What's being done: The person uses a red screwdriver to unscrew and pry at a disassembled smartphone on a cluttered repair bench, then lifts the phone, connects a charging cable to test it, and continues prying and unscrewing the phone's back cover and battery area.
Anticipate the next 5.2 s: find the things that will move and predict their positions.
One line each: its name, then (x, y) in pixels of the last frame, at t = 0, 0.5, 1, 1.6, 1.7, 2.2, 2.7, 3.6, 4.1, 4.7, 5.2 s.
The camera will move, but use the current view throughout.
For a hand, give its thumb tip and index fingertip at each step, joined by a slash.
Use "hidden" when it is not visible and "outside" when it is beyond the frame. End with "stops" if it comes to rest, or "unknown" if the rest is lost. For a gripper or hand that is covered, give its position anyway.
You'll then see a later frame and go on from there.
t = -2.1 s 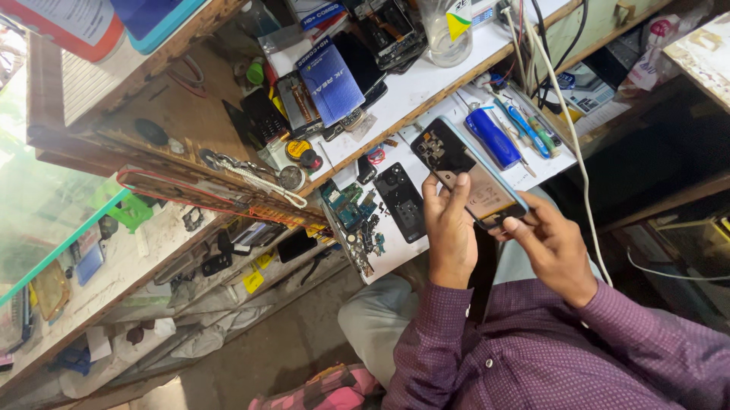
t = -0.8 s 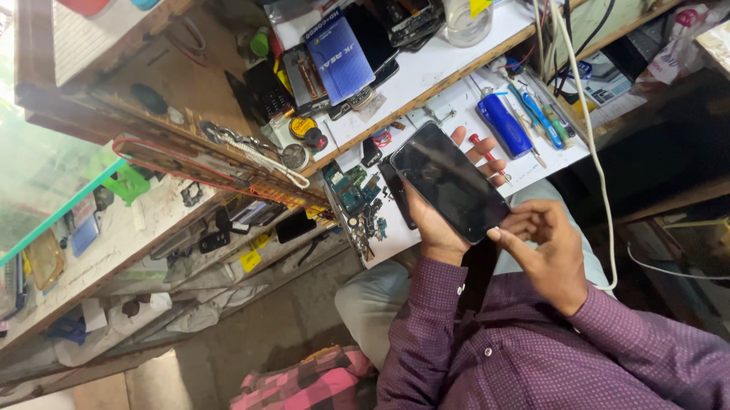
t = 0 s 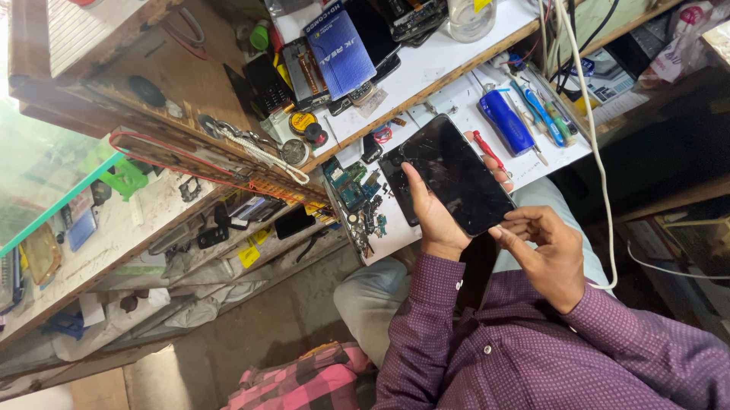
smartphone with back removed: (457, 177) (457, 176) (453, 176) (453, 176) (453, 175) (451, 177) (411, 187) (463, 191) (482, 191) (489, 208) (496, 208)
white charging cable: (601, 169) (601, 169) (600, 168) (601, 169) (601, 169) (601, 169) (598, 128) (588, 104) stops
left hand: (399, 165)/(469, 135) (400, 163)/(471, 138) (395, 164)/(463, 133) (395, 166)/(462, 135) (394, 167)/(461, 134) (394, 171)/(451, 137) (358, 185)/(408, 150) (443, 180)/(452, 162) (452, 185)/(436, 154) (438, 193)/(442, 170) (444, 198)/(447, 176)
right hand: (499, 234)/(509, 218) (497, 235)/(508, 218) (518, 215)/(517, 207) (511, 222)/(508, 215) (509, 224)/(507, 217) (503, 233)/(500, 216) (602, 229)/(600, 221) (463, 219)/(459, 163) (487, 190)/(474, 153) (492, 205)/(473, 169) (497, 208)/(481, 166)

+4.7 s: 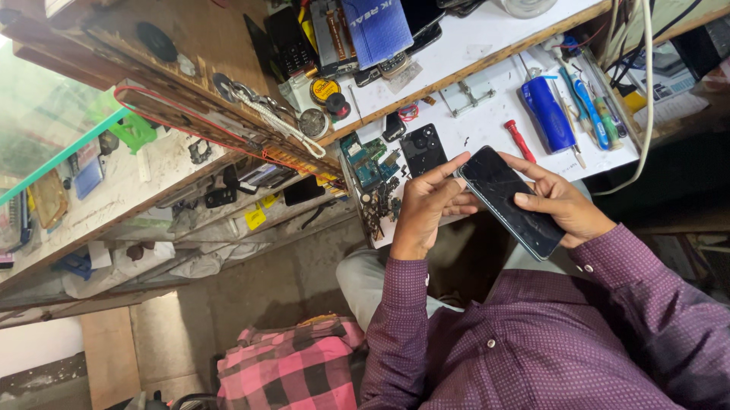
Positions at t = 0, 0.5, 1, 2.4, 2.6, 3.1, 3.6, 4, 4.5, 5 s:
smartphone with back removed: (511, 203) (518, 203) (519, 204) (513, 181) (509, 178) (518, 163) (534, 149) (538, 149) (503, 155) (480, 175)
left hand: (460, 181)/(466, 156) (464, 187)/(471, 163) (467, 191)/(471, 166) (505, 220)/(510, 219) (512, 228)/(516, 228) (511, 222)/(509, 215) (496, 205)/(502, 196) (511, 209)/(511, 209) (517, 213)/(454, 159) (497, 196)/(441, 155)
right hand: (515, 200)/(499, 159) (519, 203)/(508, 156) (518, 205)/(509, 158) (519, 186)/(517, 133) (518, 183)/(516, 129) (520, 162)/(531, 113) (537, 148)/(548, 119) (541, 149)/(554, 124) (503, 166)/(521, 135) (501, 207)/(490, 157)

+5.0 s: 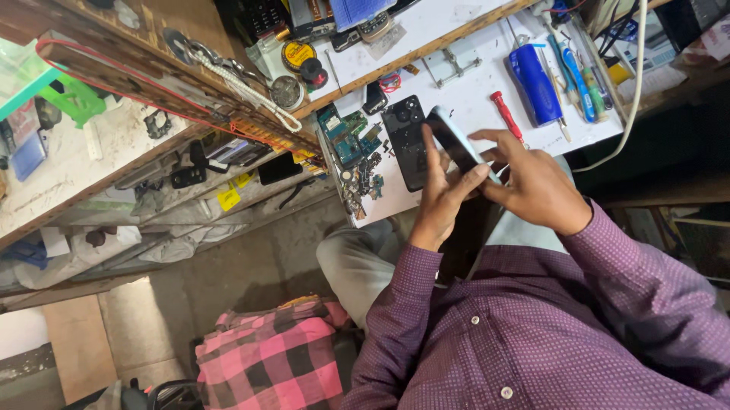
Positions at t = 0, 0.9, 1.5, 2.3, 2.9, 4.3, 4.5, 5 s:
smartphone with back removed: (463, 150) (455, 153) (453, 154) (458, 156) (501, 133) (498, 159) (470, 176) (466, 189)
left hand: (480, 172)/(423, 130) (450, 135)/(443, 128) (453, 140)/(421, 134) (457, 138)/(447, 135) (481, 159)/(473, 132) (471, 174)/(471, 154) (454, 179)/(478, 142) (453, 187)/(478, 147)
right hand: (484, 183)/(474, 131) (506, 194)/(495, 163) (503, 197)/(497, 157) (508, 199)/(499, 166) (524, 162)/(520, 130) (512, 168)/(505, 139) (497, 176)/(477, 166) (482, 188)/(463, 193)

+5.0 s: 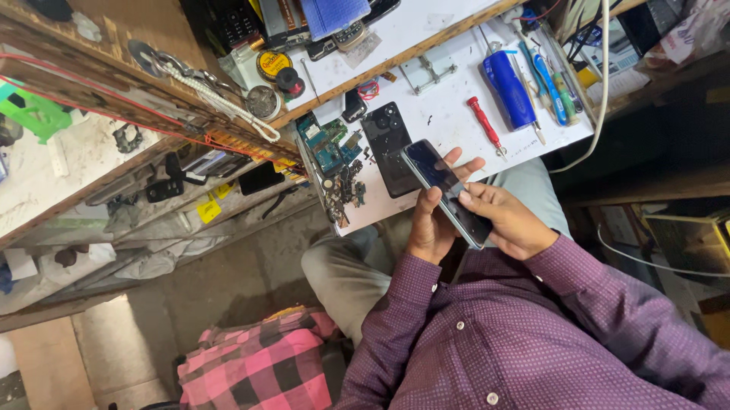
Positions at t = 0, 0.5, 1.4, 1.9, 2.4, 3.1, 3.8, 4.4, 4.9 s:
smartphone with back removed: (447, 194) (435, 188) (442, 189) (449, 194) (455, 198) (458, 205) (451, 194) (446, 191) (445, 190)
thin metal pry tool: hidden hidden (564, 143) (543, 160) (541, 174) (536, 181) (545, 189) (526, 203) (527, 207)
left hand: (434, 192)/(457, 151) (426, 190)/(438, 152) (433, 197)/(442, 150) (437, 195)/(443, 151) (445, 197)/(447, 152) (448, 193)/(446, 156) (456, 182)/(424, 154) (447, 178)/(431, 159) (448, 177)/(433, 161)
right hand: (463, 192)/(445, 197) (541, 133)/(553, 134) (566, 174)/(555, 148) (499, 172)/(489, 174) (488, 182)/(477, 177) (494, 193)/(482, 193) (508, 201)/(497, 203) (506, 209)/(493, 215) (508, 213)/(495, 220)

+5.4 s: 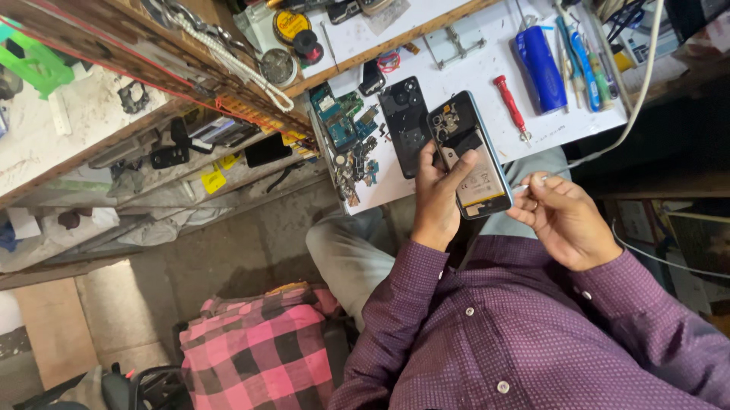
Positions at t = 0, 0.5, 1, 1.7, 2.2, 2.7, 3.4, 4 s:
smartphone with back removed: (470, 156) (478, 142) (471, 143) (426, 151) (407, 163) (419, 139) (415, 142) (412, 150)
thin metal pry tool: (558, 171) (543, 170) (535, 178) (559, 174) (495, 110) stops
red screwdriver: (511, 106) (511, 106) (511, 106) (511, 106) (511, 106) (515, 99) (548, 143) (525, 160)
left hand: (468, 156)/(451, 134) (491, 148)/(475, 128) (486, 146)/(462, 131) (438, 155)/(416, 140) (416, 168)/(390, 147) (438, 159)/(400, 134) (436, 159)/(401, 138) (434, 167)/(402, 148)
right hand: (539, 178)/(525, 186) (546, 172)/(534, 176) (540, 173)/(527, 175) (536, 187)/(525, 196) (498, 129)/(517, 130) (529, 111)/(523, 85) (518, 153)/(550, 139) (502, 173)/(530, 163)

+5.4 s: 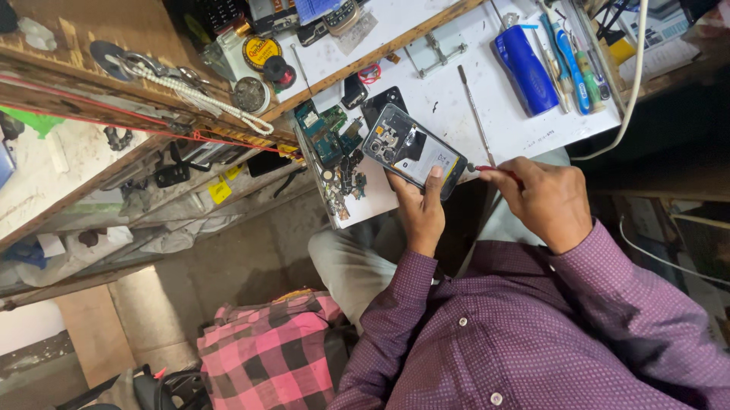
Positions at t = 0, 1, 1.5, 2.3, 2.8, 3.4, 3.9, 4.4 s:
red screwdriver: (504, 173) (503, 173) (504, 174) (504, 176) (519, 171) (513, 176) (510, 178) (502, 181)
right hand: (489, 182)/(505, 173) (494, 183)/(500, 170) (496, 181)/(498, 170) (495, 178)/(501, 166) (523, 164)/(515, 162) (516, 171)/(511, 168) (510, 173)/(512, 170) (489, 188)/(502, 176)

